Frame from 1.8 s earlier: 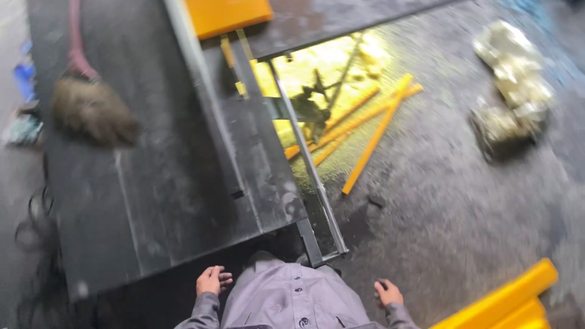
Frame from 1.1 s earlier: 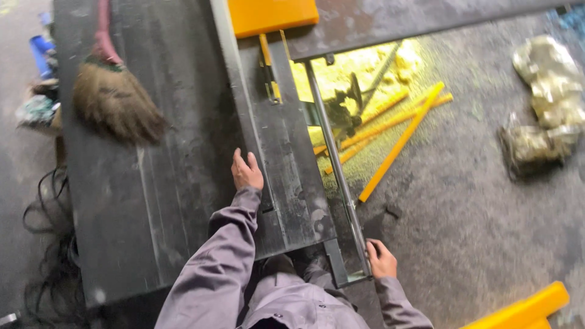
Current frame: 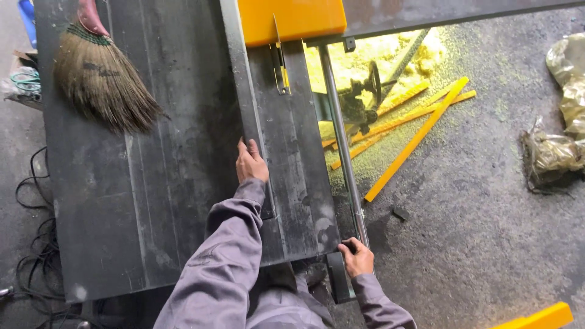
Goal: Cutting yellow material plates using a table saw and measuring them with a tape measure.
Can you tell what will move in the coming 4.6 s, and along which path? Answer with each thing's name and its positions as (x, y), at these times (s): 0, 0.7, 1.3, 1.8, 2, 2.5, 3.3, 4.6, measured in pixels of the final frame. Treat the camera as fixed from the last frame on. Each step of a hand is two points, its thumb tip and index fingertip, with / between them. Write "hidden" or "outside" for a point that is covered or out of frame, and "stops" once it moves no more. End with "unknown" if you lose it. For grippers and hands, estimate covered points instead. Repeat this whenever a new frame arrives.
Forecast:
yellow cut strip: hidden (259, 51) (259, 51) (250, 47) (253, 52) (251, 52) (254, 59) (289, 146)
left hand: (250, 140)/(242, 137) (249, 140)/(243, 136) (250, 140)/(243, 136) (251, 141)/(243, 135) (250, 143)/(243, 137) (248, 143)/(241, 136) (267, 124)/(256, 100) (285, 173)/(278, 120)
right hand: (340, 245)/(343, 243) (339, 247)/(342, 246) (340, 243)/(345, 242) (277, 150)/(273, 139) (268, 130)/(264, 115) (267, 150)/(270, 128) (278, 180)/(277, 156) (298, 277)/(296, 252)

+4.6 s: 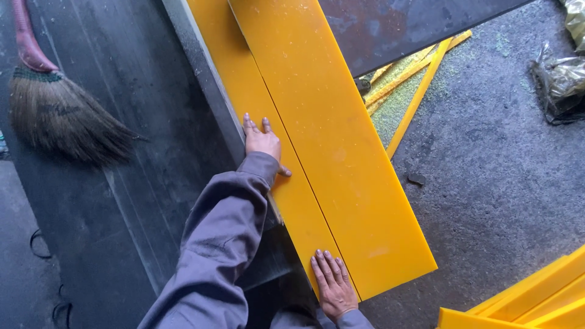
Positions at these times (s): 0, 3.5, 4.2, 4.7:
yellow cut strip: (279, 160) (414, 296) (460, 306) (460, 306)
left hand: (285, 179)/(265, 123) outside/(466, 315) (428, 281)/(422, 270) (347, 289)/(344, 276)

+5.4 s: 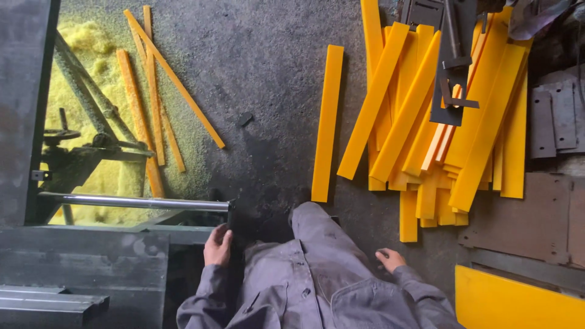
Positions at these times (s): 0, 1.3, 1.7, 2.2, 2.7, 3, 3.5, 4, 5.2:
yellow cut strip: (327, 123) (340, 100) (338, 93) stops
left hand: (232, 236)/(229, 227) (215, 211)/(217, 209) (222, 262)/(227, 257) (226, 297)/(229, 287) (78, 310)/(66, 318) (59, 296)/(53, 307) (45, 305)/(44, 312) (37, 313)/(40, 316) (31, 317)/(33, 315)
right hand: (377, 252)/(379, 249) (333, 81)/(332, 75) (325, 136)/(323, 131) (336, 133)/(335, 131) (216, 222)/(214, 216) (182, 263)/(179, 257) (163, 279)/(161, 277) (151, 289)/(151, 286) (39, 285)/(20, 285)

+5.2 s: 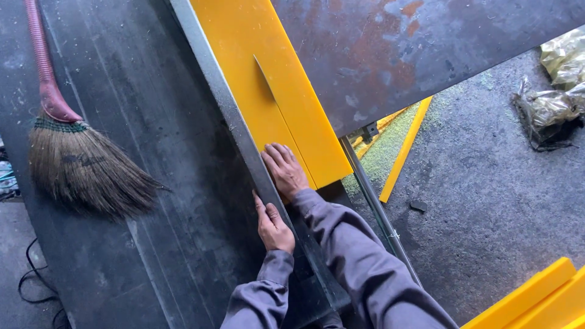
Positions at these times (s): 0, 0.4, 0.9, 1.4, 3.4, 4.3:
yellow cut strip: (247, 101) (249, 110) (260, 137) (271, 154) (330, 303) outside
left hand: (268, 203)/(255, 190) (268, 205)/(254, 191) (270, 207)/(255, 193) (273, 205)/(257, 192) (327, 300)/(317, 287) outside
right hand: (269, 167)/(264, 151) (285, 195)/(281, 173) (303, 227)/(295, 206) (322, 256)/(309, 236) outside outside

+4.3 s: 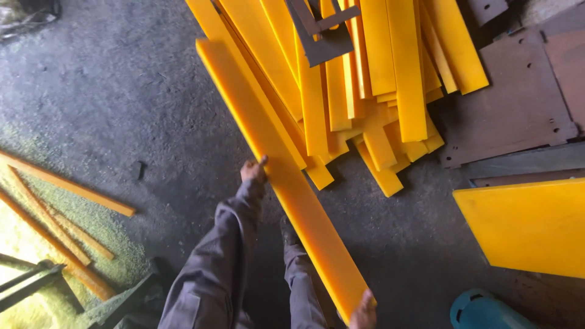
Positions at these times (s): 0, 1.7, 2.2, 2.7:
yellow cut strip: (283, 178) (255, 151) stops
left hand: (265, 157)/(261, 164) outside outside outside

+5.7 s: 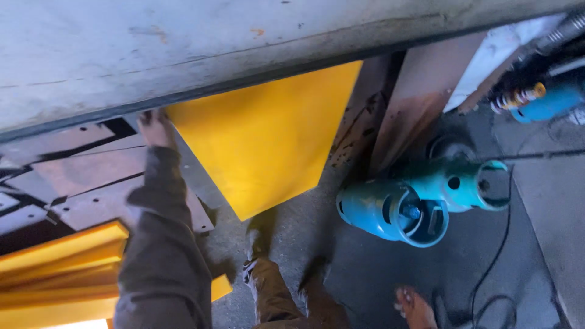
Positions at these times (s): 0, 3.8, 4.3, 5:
large yellow plate: (265, 137) (228, 246) outside outside
left hand: (160, 111)/(159, 102) outside outside outside

